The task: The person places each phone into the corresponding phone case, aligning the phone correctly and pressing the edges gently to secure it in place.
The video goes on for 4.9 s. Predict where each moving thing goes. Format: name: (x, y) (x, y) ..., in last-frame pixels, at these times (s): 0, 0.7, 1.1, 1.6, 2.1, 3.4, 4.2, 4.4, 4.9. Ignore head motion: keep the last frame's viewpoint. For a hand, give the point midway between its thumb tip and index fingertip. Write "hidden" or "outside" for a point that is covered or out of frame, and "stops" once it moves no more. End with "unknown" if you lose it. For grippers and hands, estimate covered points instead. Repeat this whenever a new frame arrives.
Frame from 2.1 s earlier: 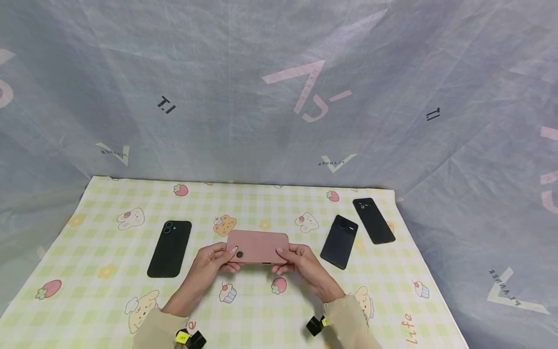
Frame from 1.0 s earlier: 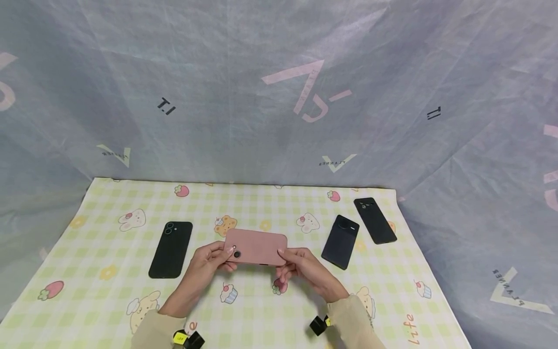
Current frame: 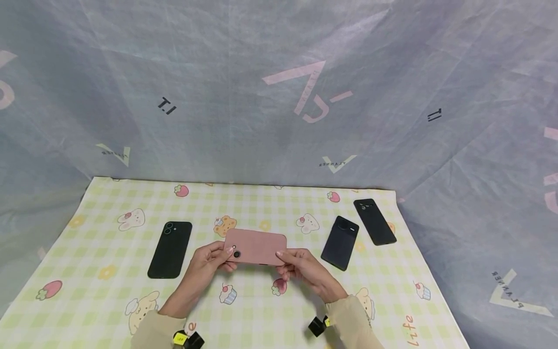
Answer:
phone in pink case: (255, 247) (255, 247) (255, 247) (255, 246) (255, 247) (255, 247) (256, 259) (256, 262) (255, 255)

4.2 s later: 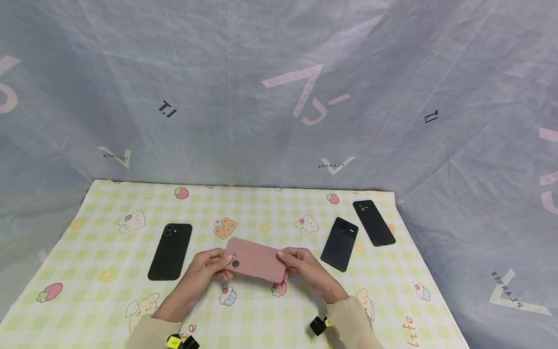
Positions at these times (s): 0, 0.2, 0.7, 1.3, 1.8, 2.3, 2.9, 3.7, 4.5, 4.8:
phone in pink case: (255, 260) (256, 263) (255, 256) (251, 250) (250, 253) (251, 252) (250, 247) stops
left hand: (234, 259) (234, 260) (234, 251) (246, 253) (246, 255) (245, 251) (243, 244) (249, 243) (247, 247) (246, 247)
right hand: (275, 259) (274, 263) (273, 259) (267, 263) (263, 268) (261, 272) (289, 254) (339, 226) (378, 218) (379, 224)

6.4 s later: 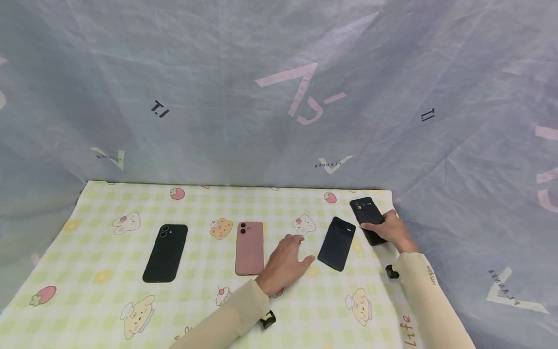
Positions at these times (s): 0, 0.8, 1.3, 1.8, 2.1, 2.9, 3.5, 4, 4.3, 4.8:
dark navy smartphone: (337, 243) (338, 243) (338, 243) (338, 243) (338, 243) (340, 243) (329, 254) (326, 259) (323, 259) (317, 249)
black phone case: (371, 221) (370, 219) (371, 220) (371, 220) (370, 220) (371, 221) (368, 227) (361, 233) (358, 237) (355, 236)
left hand: (309, 248) (332, 247) (335, 250) (335, 250) (335, 251) (332, 247) (321, 253) (318, 259) (316, 258) (308, 251)
right hand: (374, 225) (376, 222) (377, 222) (377, 222) (377, 222) (378, 222) (377, 227) (373, 233) (371, 238) (366, 238)

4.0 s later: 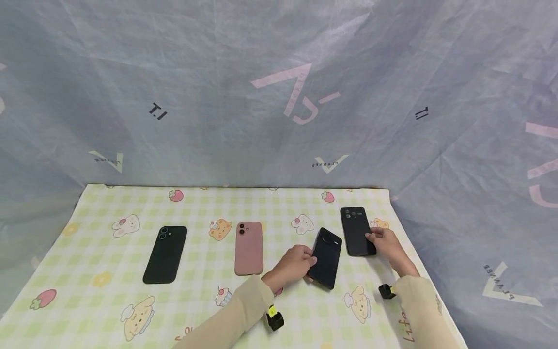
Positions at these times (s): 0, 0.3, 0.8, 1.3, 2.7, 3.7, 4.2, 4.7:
dark navy smartphone: (324, 258) (322, 258) (315, 247) (316, 244) (312, 244) hidden hidden hidden
black phone case: (358, 232) (356, 235) (352, 234) (335, 234) (323, 239) stops
left hand: (317, 257) (314, 257) (307, 250) (308, 249) (309, 244) (317, 248) stops
right hand: (371, 232) (369, 236) (364, 236) (348, 234) (331, 239) (330, 240) (331, 238) (334, 237)

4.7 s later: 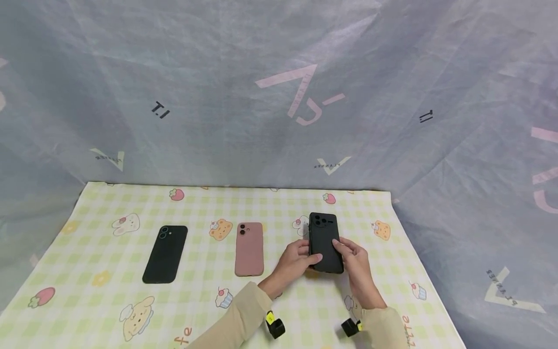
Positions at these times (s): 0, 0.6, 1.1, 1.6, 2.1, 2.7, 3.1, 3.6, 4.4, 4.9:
black phone case: (325, 242) (325, 243) (326, 245) (329, 248) (329, 264) (330, 268) (329, 265) (327, 254) (323, 240) (322, 241)
left hand: (319, 249) (318, 249) (320, 252) (319, 252) (311, 240) (311, 247) (310, 246) (306, 242) (303, 237) (302, 237)
right hand: (336, 239) (333, 239) (334, 241) (337, 244) (333, 258) (332, 261) (332, 256) (338, 247) stops

